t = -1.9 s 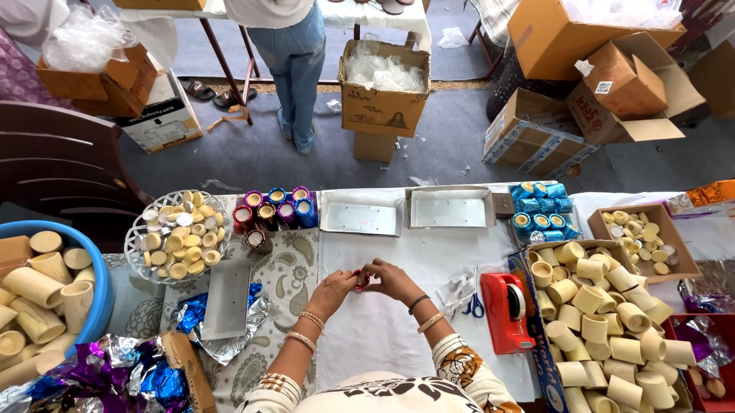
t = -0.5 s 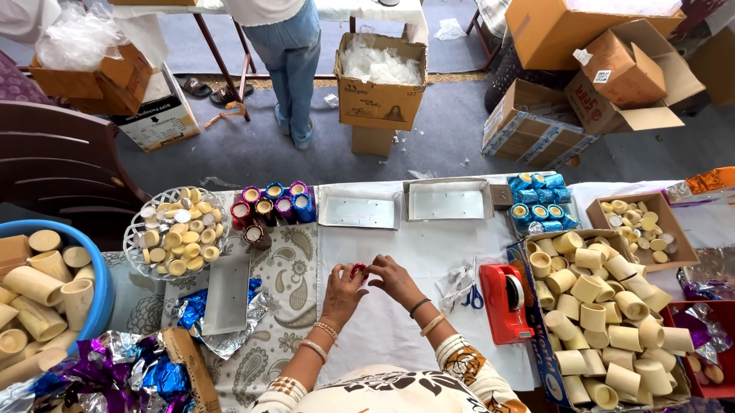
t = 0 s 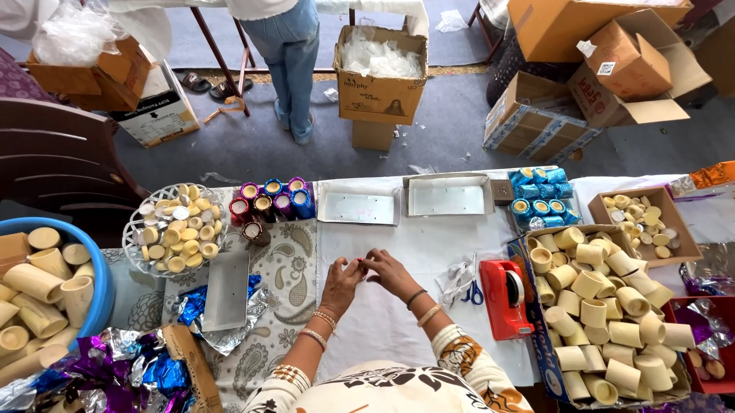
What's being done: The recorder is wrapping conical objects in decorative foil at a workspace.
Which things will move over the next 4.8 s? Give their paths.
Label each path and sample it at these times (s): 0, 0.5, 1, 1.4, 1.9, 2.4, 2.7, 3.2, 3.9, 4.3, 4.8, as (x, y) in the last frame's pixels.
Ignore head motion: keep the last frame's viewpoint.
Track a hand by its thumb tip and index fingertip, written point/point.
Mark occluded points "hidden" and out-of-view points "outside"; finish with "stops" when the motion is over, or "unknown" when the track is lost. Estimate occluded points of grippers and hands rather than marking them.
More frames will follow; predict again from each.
left hand: (352, 278)/(361, 269) (357, 277)/(361, 270) (352, 273)/(359, 267) (355, 276)/(358, 272) (358, 287)/(357, 274) (357, 280)/(358, 273) (357, 281)/(359, 271) (356, 281)/(356, 266) (353, 279)/(353, 268) (351, 262)/(348, 254) (353, 264)/(353, 266)
right hand: (367, 280)/(361, 267) (403, 307)/(403, 300) (413, 302)/(410, 297) (418, 297)/(414, 297) (406, 296)/(410, 294) (358, 272)/(364, 270) (359, 272)/(365, 271) (354, 275)/(361, 266) (360, 279)/(357, 274) (362, 257)/(360, 254) (361, 264)/(361, 264)

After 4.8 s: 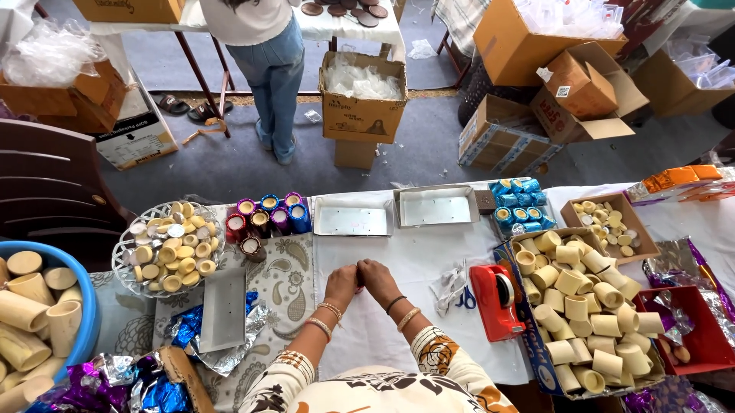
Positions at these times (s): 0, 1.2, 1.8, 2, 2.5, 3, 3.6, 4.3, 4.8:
small white round tealight: hidden hidden hidden hidden hidden hidden (339, 274) (359, 278) (359, 277)
left hand: (354, 273)/(354, 274) (252, 286)/(250, 283) (205, 261)/(201, 252) (213, 273)/(205, 261) (201, 248)/(191, 243) (185, 230)/(187, 226) (343, 280)/(337, 267) (358, 290)/(360, 269) (360, 291)/(360, 282)
right hand: (363, 271)/(363, 271) (385, 317)/(388, 305) stops

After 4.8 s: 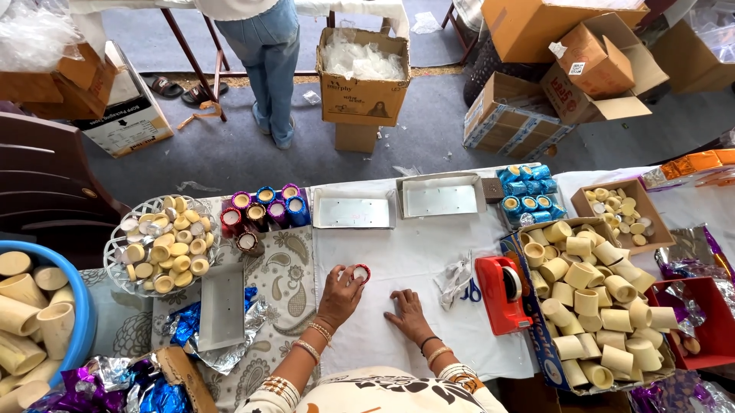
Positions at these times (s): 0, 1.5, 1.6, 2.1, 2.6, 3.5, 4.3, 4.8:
red foil-wrapped cylinder: (361, 274) (313, 265) (290, 258) (262, 243) stops
small white round tealight: (361, 273) (311, 264) (288, 257) (261, 242) stops
left hand: (362, 287)/(362, 279) (326, 268)/(297, 237) (305, 259)/(271, 232) (276, 249)/(244, 218) (276, 254)/(247, 227) (261, 359)/(261, 358) (69, 325)/(58, 317) (46, 320)/(26, 328)
right hand: (385, 314)/(391, 295) (382, 316)/(388, 301) (381, 317)/(388, 302) (382, 316)/(388, 302) (383, 315)/(389, 302) (391, 323)/(391, 307) (438, 332)/(440, 315) (445, 289)/(451, 267)

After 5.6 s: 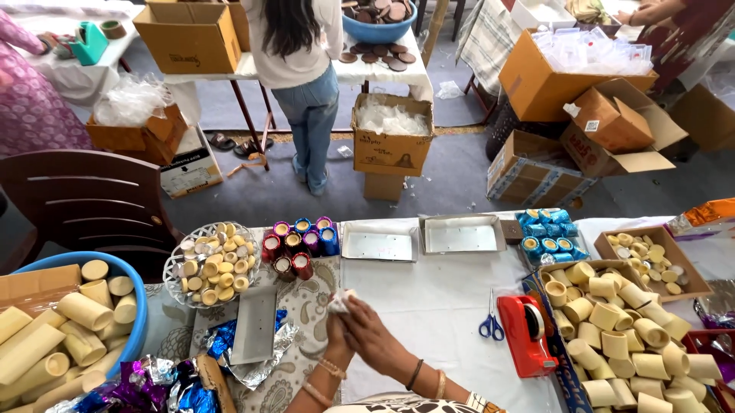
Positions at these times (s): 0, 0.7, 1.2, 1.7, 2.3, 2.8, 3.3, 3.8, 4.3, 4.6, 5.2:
cream bamboo cylinder: (342, 310) (381, 337) (372, 347) (384, 335) (376, 355) (386, 335) (381, 318) (383, 325) (369, 318) (380, 318) (387, 314)
white wiping cloth: (341, 302) (382, 307) (389, 334) (392, 325) (392, 342) (402, 332) (378, 296) (392, 352) (388, 329) (396, 319) (412, 341)
left hand: (334, 300)/(345, 294) (397, 343)/(387, 319) (390, 354)/(387, 333) (395, 347)/(389, 324) (387, 371)/(391, 350) (384, 344)/(383, 324) (367, 298)/(371, 289) (373, 285)/(374, 297) (349, 282)/(349, 283) (370, 298)/(363, 292) (400, 326)/(386, 291)
right hand: (347, 334)/(340, 311) (386, 296)/(389, 301) (383, 343)/(383, 330) (387, 326)/(393, 329) (396, 348)/(379, 333) (392, 326)/(404, 329) (382, 301)/(376, 281) (391, 306)/(371, 315) (375, 328)/(375, 313) (374, 331)/(384, 305) (403, 335)/(404, 345)

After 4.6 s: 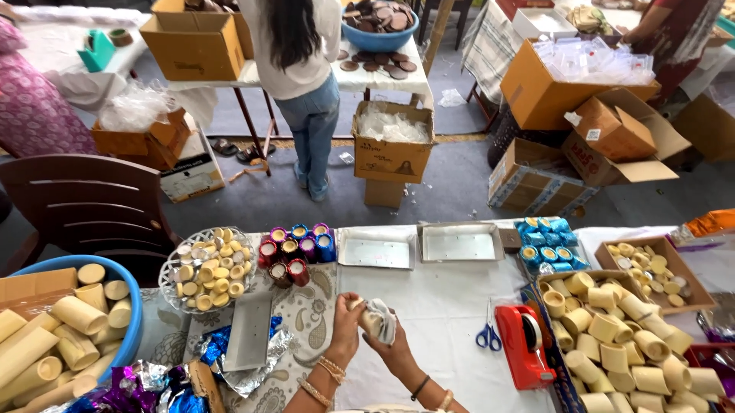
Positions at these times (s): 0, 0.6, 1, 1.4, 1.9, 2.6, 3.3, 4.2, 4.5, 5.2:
cream bamboo cylinder: (371, 321) (378, 318) (374, 305) (370, 306) (367, 299) stops
white wiping cloth: (385, 322) (404, 345) (470, 320) (472, 306) (465, 310) stops
grey rectangular tray: (247, 330) (247, 330) (247, 330) (247, 330) (235, 325) (225, 328) (229, 327) (236, 325) stops
silver and blue foil sheet: (260, 368) (260, 368) (260, 368) (260, 368) (260, 368) (263, 341) (307, 339) (376, 332) (372, 334) (373, 339)
left hand: (362, 301)/(355, 295) (392, 330)/(378, 295) (385, 316)/(378, 286) (369, 321)/(365, 296) (265, 355)/(253, 342) (237, 350)/(231, 350) (257, 353)/(248, 345) (349, 314)/(349, 317) (342, 313)/(345, 319) (354, 315)/(353, 317)
right hand: (364, 334)/(374, 308) (396, 338)/(396, 348) (462, 323)/(475, 319) (464, 330)/(478, 309) (415, 376)/(413, 368) (285, 331)/(287, 318) (347, 336)/(343, 327) (396, 324)/(401, 309) (402, 319)/(401, 306) (386, 311)/(388, 310)

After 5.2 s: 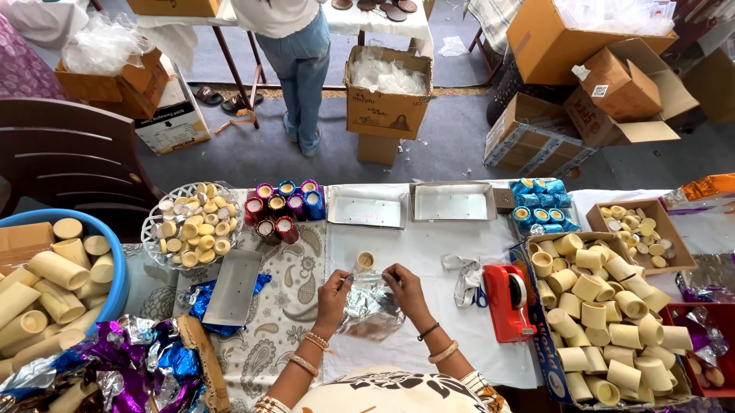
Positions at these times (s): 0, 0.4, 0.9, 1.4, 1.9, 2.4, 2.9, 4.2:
silver and blue foil sheet: (370, 304) (376, 303) (369, 267) (363, 268) (372, 262) stops
left hand: (352, 278)/(350, 280) (366, 299)/(363, 285) (345, 284)/(341, 283) (344, 281)/(341, 279) (357, 288)/(350, 276) (366, 295)/(352, 269) (373, 299)/(354, 270) (358, 288)/(358, 287)
right hand: (384, 276)/(386, 274) (381, 268)/(382, 269) (419, 251)/(404, 247) (387, 283)/(384, 282) (381, 291)/(382, 276) stops

